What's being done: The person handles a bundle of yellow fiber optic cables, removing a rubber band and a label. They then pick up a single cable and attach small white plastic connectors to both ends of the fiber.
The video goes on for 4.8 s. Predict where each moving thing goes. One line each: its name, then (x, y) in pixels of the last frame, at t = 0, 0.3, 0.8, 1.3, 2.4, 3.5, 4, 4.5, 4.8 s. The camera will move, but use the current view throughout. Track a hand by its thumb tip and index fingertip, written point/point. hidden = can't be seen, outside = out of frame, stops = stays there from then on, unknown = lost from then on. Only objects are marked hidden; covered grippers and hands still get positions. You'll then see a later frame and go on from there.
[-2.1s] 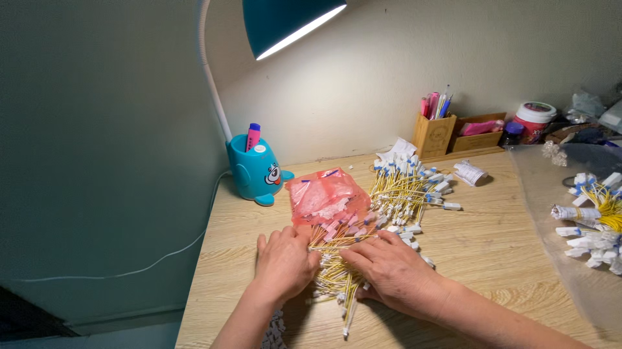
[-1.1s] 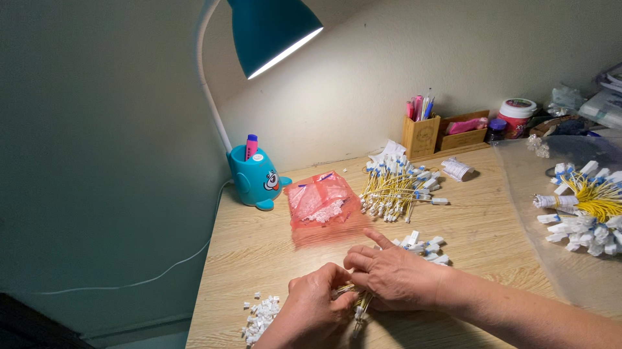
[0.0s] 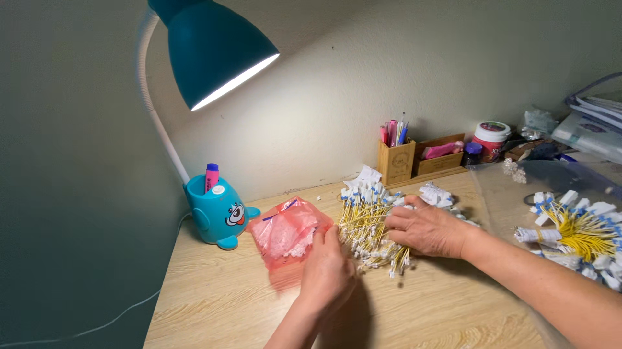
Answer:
loose bunch of yellow cables with white connectors: (413, 236) (405, 209) (408, 195) (409, 205) stops
pile of yellow cables with white connectors: (367, 218) (362, 203) (357, 194) (352, 200) stops
red plastic bag of connectors: (291, 238) (288, 230) (290, 223) (289, 219) (287, 280) (283, 250) stops
fan-shaped bundle of yellow cables: (578, 238) (578, 238) (578, 238) (578, 238) (578, 238) (572, 243) (567, 268) outside outside
rolled white paper label: (536, 236) (536, 236) (536, 236) (536, 236) (536, 236) (529, 233) (525, 211) (345, 314) (333, 319)
yellow rubber band: (539, 236) (539, 236) (539, 236) (539, 236) hidden hidden hidden (347, 315) (336, 320)
curled white paper roll: (436, 195) (435, 182) (434, 180) hidden hidden hidden hidden hidden hidden
left hand: (345, 259)/(336, 230) (358, 247)/(347, 226) (345, 245)/(345, 218) (298, 230)/(299, 230) (266, 316)/(263, 286) outside/(342, 339) (424, 311)/(415, 283) (351, 348)/(354, 308) (341, 346)/(342, 317)
right hand: (402, 235)/(399, 237) (399, 208)/(388, 208) (386, 212)/(373, 202) (385, 238)/(378, 214) (395, 279)/(382, 251) (549, 239)/(535, 234) (532, 243)/(555, 240) outside/(339, 329) (337, 348)/(337, 311)

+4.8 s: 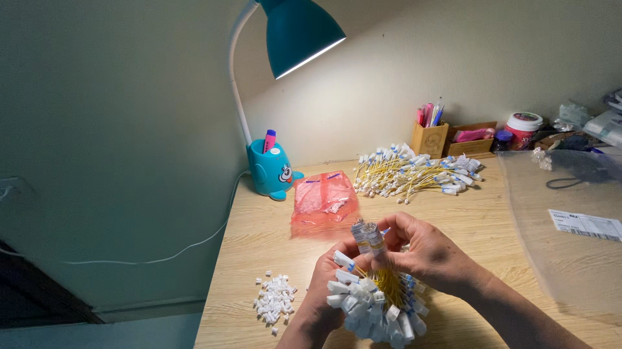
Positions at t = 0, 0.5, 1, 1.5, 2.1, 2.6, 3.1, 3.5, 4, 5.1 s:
fan-shaped bundle of yellow cables: (381, 286) (379, 277) (382, 278) (382, 289) (390, 293) (399, 289) (420, 285) (423, 275) (446, 276) (440, 257)
rolled white paper label: (370, 239) (361, 237) (368, 234) (364, 243) (372, 249) (372, 253) (399, 250) (402, 243) (427, 237) (442, 245)
yellow rubber band: (371, 244) (362, 242) (371, 239) (367, 244) (370, 250) (352, 248) hidden hidden hidden hidden
white paper wrapper: hidden hidden hidden hidden hidden hidden hidden hidden (406, 233) (413, 244)
left hand: (375, 256)/(376, 241) (368, 250)/(369, 239) (368, 259)/(354, 242) (360, 256)/(361, 253) (363, 256)/(357, 258) (352, 260)/(348, 259) (348, 250)/(348, 254) (375, 249)/(370, 250) (423, 255)/(424, 243) (431, 253)/(425, 238)
right hand: (372, 258)/(373, 237) (392, 238)/(385, 232) (375, 253)/(374, 261) (371, 259)/(389, 260) (377, 266)/(392, 263) (384, 263)/(396, 261) (409, 262)/(419, 260) (414, 259)/(414, 254) (430, 249)/(432, 251) (440, 255)/(428, 234)

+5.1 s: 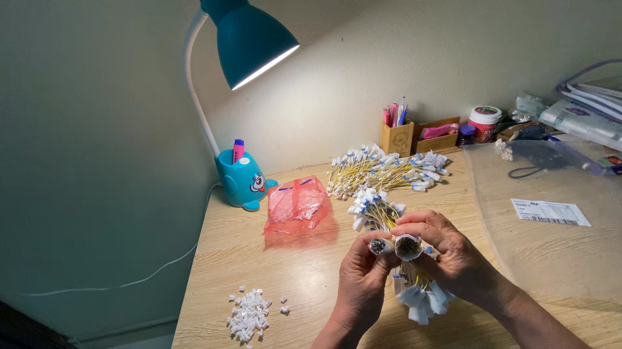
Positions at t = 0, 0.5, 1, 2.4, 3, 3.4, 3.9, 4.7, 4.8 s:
fan-shaped bundle of yellow cables: (406, 257) (417, 242) (411, 251) (394, 255) (401, 252) (402, 258) (401, 246) stops
rolled white paper label: (408, 244) (398, 236) (382, 244) (356, 260) (358, 266) (327, 271) (456, 187) (492, 197) (492, 197)
white paper wrapper: (380, 246) (382, 229) hidden hidden hidden hidden hidden hidden hidden
left hand: (398, 253)/(392, 239) (366, 249)/(366, 241) (369, 245)/(374, 242) (337, 254)/(343, 260) (339, 272)/(344, 291) (312, 277)/(320, 288) (429, 190)/(428, 197) (465, 182)/(461, 183) (461, 175)/(459, 178)
right hand: (406, 255)/(394, 235) (408, 232)/(401, 222) (391, 242)/(387, 234) (386, 271)/(372, 235) (390, 253)/(384, 245) (387, 257)/(381, 253) (475, 193)/(472, 170) (523, 204)/(517, 201) (525, 203)/(519, 201)

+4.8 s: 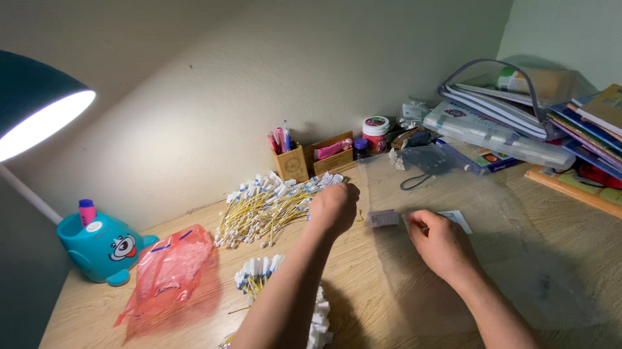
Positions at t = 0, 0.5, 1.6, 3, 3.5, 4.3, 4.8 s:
fan-shaped bundle of yellow cables: (272, 302) (272, 302) (278, 315) (247, 338) outside (241, 348) (247, 343)
white paper wrapper: hidden hidden (236, 331) (204, 327) (187, 343) (195, 345) (211, 329)
left hand: (351, 201)/(352, 203) (186, 338)/(191, 336) (222, 346)/(230, 320) outside outside outside (180, 347)/outside
right hand: (409, 227)/(406, 223) (352, 269)/(346, 262) (266, 323)/(246, 327) (232, 337)/(231, 317) outside/(216, 333) outside (230, 347)/(225, 326)

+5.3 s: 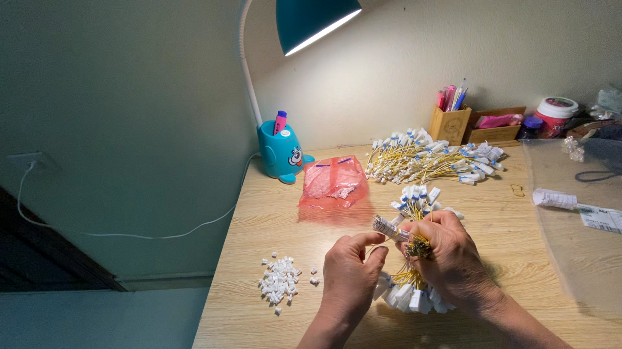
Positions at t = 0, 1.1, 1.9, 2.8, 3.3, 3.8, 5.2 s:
fan-shaped bundle of yellow cables: (416, 252) (415, 253) (416, 267) (407, 274) (408, 276) (408, 266) (430, 269)
yellow rubber band: hidden hidden (508, 160) (517, 181) (521, 193) stops
white paper wrapper: (390, 229) (382, 235) hidden hidden hidden hidden (416, 286)
left hand: (384, 248)/(384, 239) (345, 199)/(347, 201) (503, 169)/(500, 159) (393, 280)/(364, 267) (392, 286)/(372, 266) (387, 283)/(380, 274) (403, 292)/(415, 281)
right hand: (404, 248)/(402, 232) (404, 256)/(394, 237) (510, 161)/(508, 166) (466, 214)/(455, 215) (462, 282)/(458, 285) (488, 331)/(467, 330) (433, 283)/(425, 275)

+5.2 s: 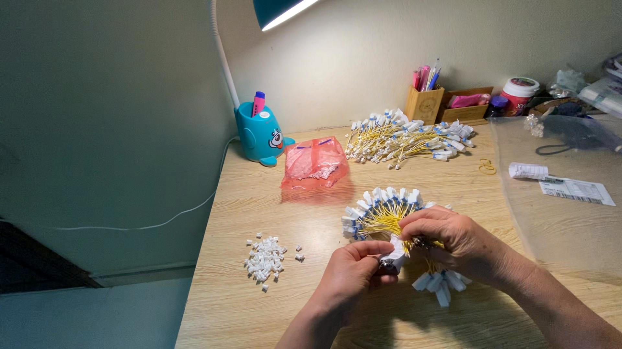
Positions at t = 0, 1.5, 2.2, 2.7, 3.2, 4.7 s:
fan-shaped bundle of yellow cables: (406, 238) (403, 228) (399, 229) stops
white paper wrapper: (395, 253) (409, 251) (408, 256) (405, 265) (399, 268) (395, 269)
left hand: (382, 260)/(393, 249) (409, 262)/(408, 264) (411, 270)/(413, 269) (394, 268)/(396, 276) (382, 248)/(381, 246) (399, 260)/(394, 245)
right hand: (409, 248)/(402, 242) (405, 222)/(403, 215) (398, 223)/(398, 218) (400, 218)/(400, 212) (399, 220)/(399, 214) (415, 248)/(411, 210)

